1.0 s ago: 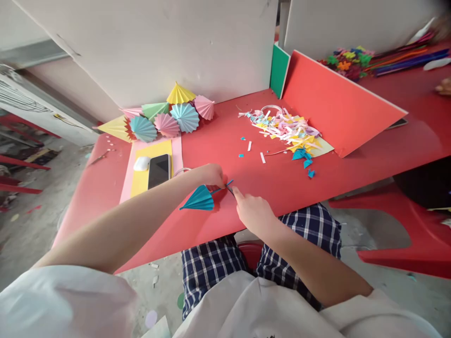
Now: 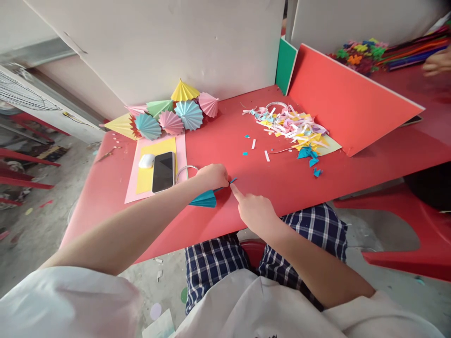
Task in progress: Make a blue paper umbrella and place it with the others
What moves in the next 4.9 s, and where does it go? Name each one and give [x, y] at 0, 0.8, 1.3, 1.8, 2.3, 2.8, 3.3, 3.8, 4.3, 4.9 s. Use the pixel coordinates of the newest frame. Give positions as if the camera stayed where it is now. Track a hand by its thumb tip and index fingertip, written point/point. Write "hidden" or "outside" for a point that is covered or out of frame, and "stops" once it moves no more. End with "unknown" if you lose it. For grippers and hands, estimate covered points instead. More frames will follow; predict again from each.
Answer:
blue paper umbrella: [205, 200] [207, 203] [208, 203] [207, 202] [209, 208] [213, 218] [217, 223] hidden hidden hidden
orange utility knife: [232, 186] hidden hidden [274, 162] [295, 170] stops
left hand: [228, 184]/[223, 187] [231, 183]/[224, 186] [233, 183]/[225, 187] [227, 181]/[230, 182] [236, 187]/[236, 189] [244, 191]/[246, 191] [252, 196]/[253, 200] [245, 191]/[241, 195] [249, 190]/[247, 190] [245, 190]/[240, 198]
right hand: [246, 203]/[234, 184] [247, 209]/[232, 187] [250, 216]/[235, 193] [282, 173]/[277, 158] [249, 187]/[244, 181] [254, 187]/[248, 185] [263, 188]/[257, 193] [262, 187]/[254, 194] [265, 188]/[254, 187] [263, 188]/[257, 195]

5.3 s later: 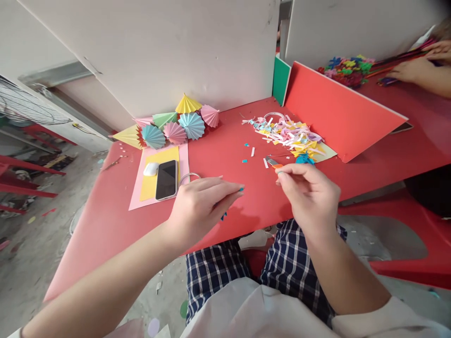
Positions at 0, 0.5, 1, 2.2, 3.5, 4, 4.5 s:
blue paper umbrella: [224, 214] [222, 210] [235, 160] [231, 143] [234, 147] [233, 146] [230, 146]
left hand: [238, 195]/[241, 193] [232, 191]/[234, 187] [236, 201]/[245, 204] [232, 172]/[238, 179] [234, 174]/[237, 178] [234, 175]/[235, 177] [232, 175]/[234, 176]
right hand: [283, 175]/[278, 171] [277, 159]/[270, 153] [241, 186]/[237, 195] [231, 158]/[231, 161] [231, 156]/[229, 157] [233, 154]/[232, 155] [229, 157]/[228, 160]

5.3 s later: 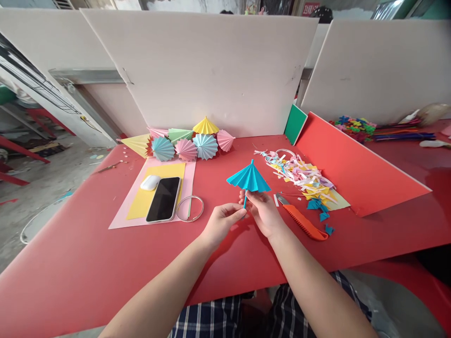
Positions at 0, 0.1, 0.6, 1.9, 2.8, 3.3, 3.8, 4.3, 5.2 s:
blue paper umbrella: [249, 178] [251, 179] [245, 185] [234, 177] [223, 189] [196, 131] [175, 125] [180, 135] [184, 134]
left hand: [246, 210]/[248, 213] [248, 211]/[249, 215] [246, 212]/[240, 213] [233, 201]/[236, 202] [217, 202]/[221, 202] [207, 192]/[208, 180] [220, 204]/[227, 191] [222, 209]/[229, 193] [216, 201]/[221, 187]
right hand: [248, 191]/[245, 193] [249, 190]/[247, 191] [248, 193]/[249, 194] [248, 197]/[245, 194] [222, 173]/[223, 173] [199, 112]/[203, 114] [174, 114]/[177, 116] [180, 127]/[182, 126] [208, 175]/[208, 175]

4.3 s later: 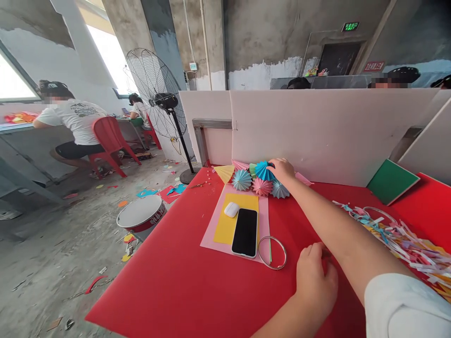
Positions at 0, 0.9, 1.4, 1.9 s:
left hand: [327, 270]/[336, 253] [311, 254]/[317, 239] [315, 257]/[324, 243] [287, 238]/[287, 221]
right hand: [268, 165]/[268, 164] [288, 216]/[284, 215] unknown

